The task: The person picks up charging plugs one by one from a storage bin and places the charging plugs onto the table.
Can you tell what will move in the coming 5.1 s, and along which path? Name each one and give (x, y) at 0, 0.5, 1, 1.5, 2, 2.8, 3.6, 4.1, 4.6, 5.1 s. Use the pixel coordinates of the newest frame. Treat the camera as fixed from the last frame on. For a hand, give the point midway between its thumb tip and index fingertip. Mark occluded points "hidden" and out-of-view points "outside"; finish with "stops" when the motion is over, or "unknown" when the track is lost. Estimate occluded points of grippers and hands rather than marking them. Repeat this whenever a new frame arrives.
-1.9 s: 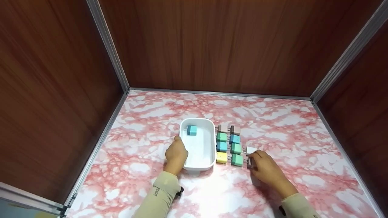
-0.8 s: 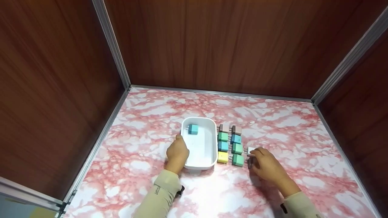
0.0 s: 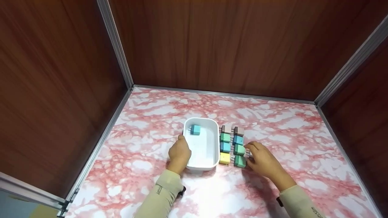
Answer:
right hand: (248, 151) (242, 145) (232, 138) (222, 133) (214, 128) (205, 128) (200, 129) stops

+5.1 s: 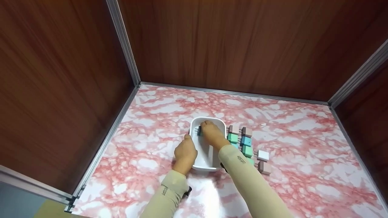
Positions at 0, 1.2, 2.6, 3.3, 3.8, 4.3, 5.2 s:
teal charging plug: (200, 131) (206, 129) (223, 130) (232, 130) (237, 131) (242, 132) (248, 134)
right hand: (207, 127) (212, 125) (229, 128) (237, 128) (242, 130) (246, 131) (253, 133)

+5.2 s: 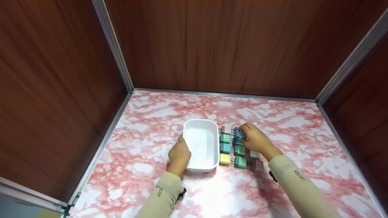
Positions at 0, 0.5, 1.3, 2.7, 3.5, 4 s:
teal charging plug: (239, 133) (244, 135) (250, 138) (252, 142) stops
right hand: (244, 132) (247, 133) (252, 137) (256, 139) stops

